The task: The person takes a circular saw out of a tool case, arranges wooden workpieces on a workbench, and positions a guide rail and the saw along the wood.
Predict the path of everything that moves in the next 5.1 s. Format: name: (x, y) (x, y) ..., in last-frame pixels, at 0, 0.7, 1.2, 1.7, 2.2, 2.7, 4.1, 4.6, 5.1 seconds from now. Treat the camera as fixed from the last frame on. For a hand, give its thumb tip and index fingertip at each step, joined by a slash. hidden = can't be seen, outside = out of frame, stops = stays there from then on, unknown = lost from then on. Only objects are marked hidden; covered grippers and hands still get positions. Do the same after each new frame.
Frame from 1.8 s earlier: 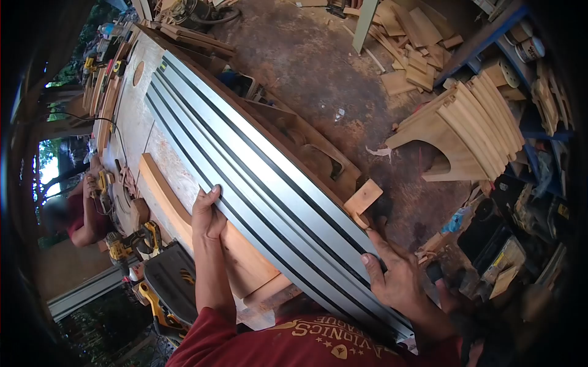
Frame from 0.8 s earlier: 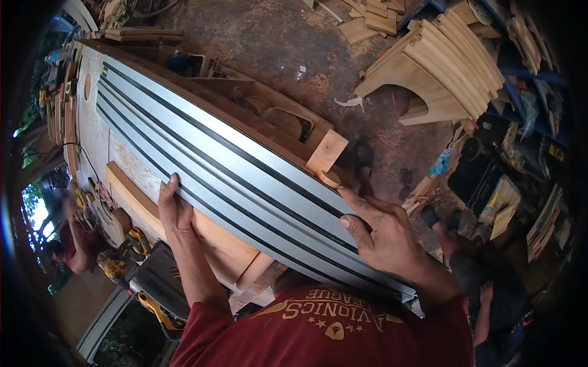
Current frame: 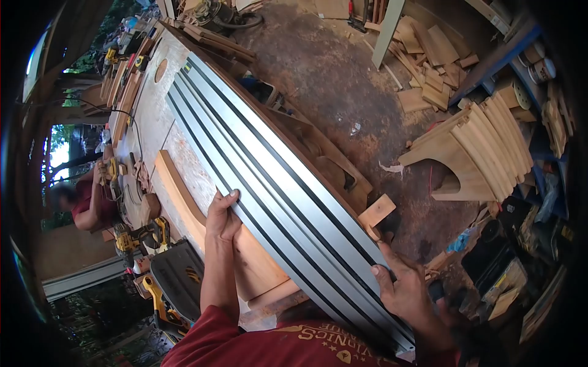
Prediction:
silver guide rail with black stripes: (271, 195) (270, 192) (269, 192) (277, 200) (288, 202) (288, 209) (260, 199) stops
yellow and black circular saw: (173, 289) (173, 289) (173, 289) (173, 289) (173, 289) (173, 289) (163, 314) outside (352, 346)
left hand: (235, 192)/(237, 174) (235, 190)/(237, 173) (237, 192)/(234, 172) (235, 192)/(237, 178) (236, 190)/(238, 174) (238, 190)/(236, 172) (244, 345)/(243, 342) (199, 277)/(182, 265) (261, 232)/(224, 184)
right hand: (377, 270)/(381, 243) (376, 268)/(381, 243) (376, 268)/(381, 242) (377, 270)/(381, 243) (378, 267)/(383, 242) (375, 269)/(388, 239) (148, 340)/(146, 333) outside outside

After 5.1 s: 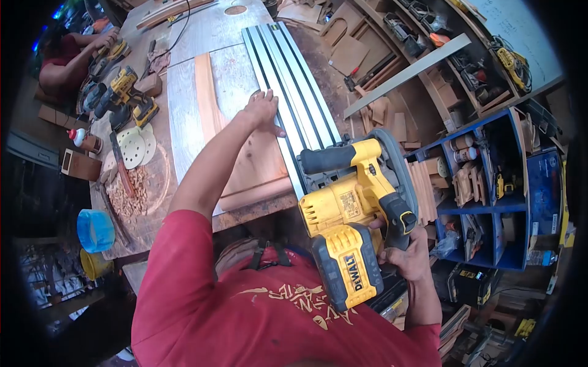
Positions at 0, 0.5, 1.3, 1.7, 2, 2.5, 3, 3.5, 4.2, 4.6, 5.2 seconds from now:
silver guide rail with black stripes: (308, 124) (308, 124) (308, 124) (308, 124) (308, 124) (308, 124) (308, 124) (308, 124) (308, 124) (314, 138) (288, 90)
yellow and black circular saw: (356, 202) (351, 218) (343, 204) (341, 193) (335, 183) (333, 174) (330, 176) (221, 174) (131, 183) (123, 160) (123, 160)
left hand: (280, 137)/(273, 97) (280, 136)/(269, 93) (273, 135)/(265, 92) (273, 134)/(266, 91) (273, 135)/(267, 92) (273, 135)/(267, 93) (272, 134)/(266, 94) (182, 224)/(173, 214) (174, 276)/(162, 267) (211, 262)/(202, 248) (296, 147)/(310, 142)
right hand: (386, 252)/(379, 225) (375, 273)/(372, 245) (407, 235)/(375, 236) (397, 217)/(369, 229) (386, 199)/(361, 216) (372, 187)/(350, 206) (358, 197)/(362, 189) (252, 220)/(259, 185) (122, 204)/(126, 185) (345, 180)/(365, 187) (329, 91)/(330, 100)

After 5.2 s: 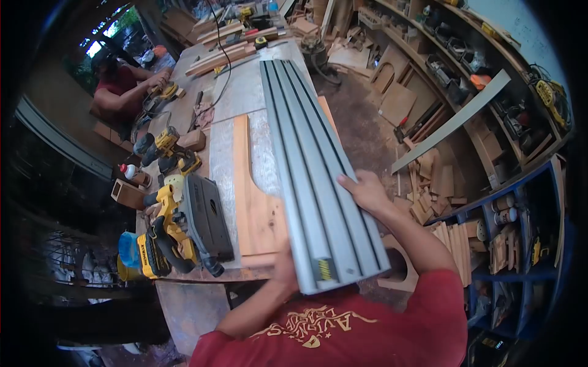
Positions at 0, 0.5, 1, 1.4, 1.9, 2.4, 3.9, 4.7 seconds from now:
silver guide rail with black stripes: (311, 165) (265, 150) (253, 164) (245, 159) (263, 138) (267, 135) (253, 140) (317, 55)
arched wooden panel: (271, 220) (307, 218) (333, 196) (345, 190) (446, 187) (360, 171) (335, 174) (335, 174)
arched wooden panel: (418, 257) (418, 257) (418, 257) (418, 257) (418, 257) (418, 257) (418, 213) (333, 276)
left hand: (298, 234)/(317, 226) (158, 234)/(215, 184) (164, 242)/(199, 209) (171, 256)/(188, 222) (207, 255)/(212, 232) (227, 265)/(227, 255) (191, 249)/(200, 228) (187, 117)/(213, 100)
right hand: (339, 177)/(345, 182) (305, 253)/(297, 232) (370, 218)/(379, 205) (379, 195)/(375, 188) (464, 189)/(466, 187) (361, 165)/(365, 163) (411, 266)/(417, 265) (376, 238)/(371, 220)

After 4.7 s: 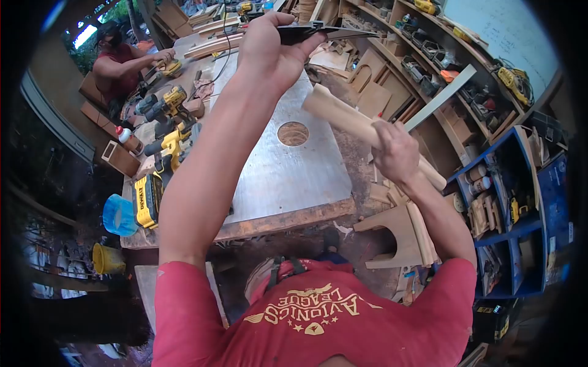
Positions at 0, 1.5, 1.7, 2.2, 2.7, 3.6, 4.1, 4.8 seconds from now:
silver guide rail with black stripes: (326, 32) (291, 125) (291, 125) (291, 125) (290, 124) (310, 153) (313, 172) (310, 169)
arched wooden panel: (367, 130) (343, 156) (337, 157) (334, 159) (290, 189) stops
left hand: (287, 15)/(297, 16) (264, 196)/(252, 186) (271, 193)/(246, 187) (265, 188)/(248, 180) (285, 185)/(265, 176) (306, 133)/(293, 126) (305, 137)/(294, 137) (302, 137)/(294, 138)
right hand: (380, 146)/(376, 127) (352, 171)/(351, 164) (352, 168)/(350, 158) (348, 169)/(348, 156) (328, 188)/(337, 177) (350, 202)/(361, 192) (362, 206)/(366, 201) (362, 203)/(366, 196)

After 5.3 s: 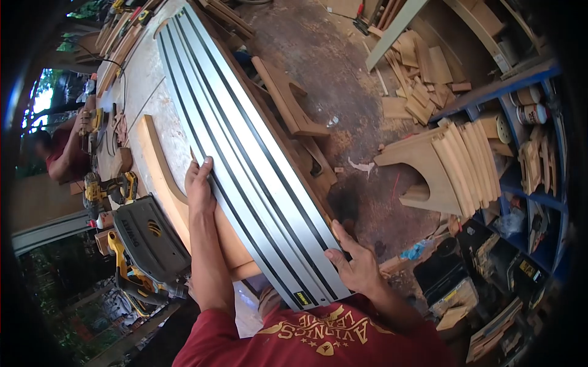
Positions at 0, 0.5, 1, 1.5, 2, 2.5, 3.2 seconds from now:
silver guide rail with black stripes: (250, 165) (249, 160) (257, 187) (252, 186) (247, 159) stops

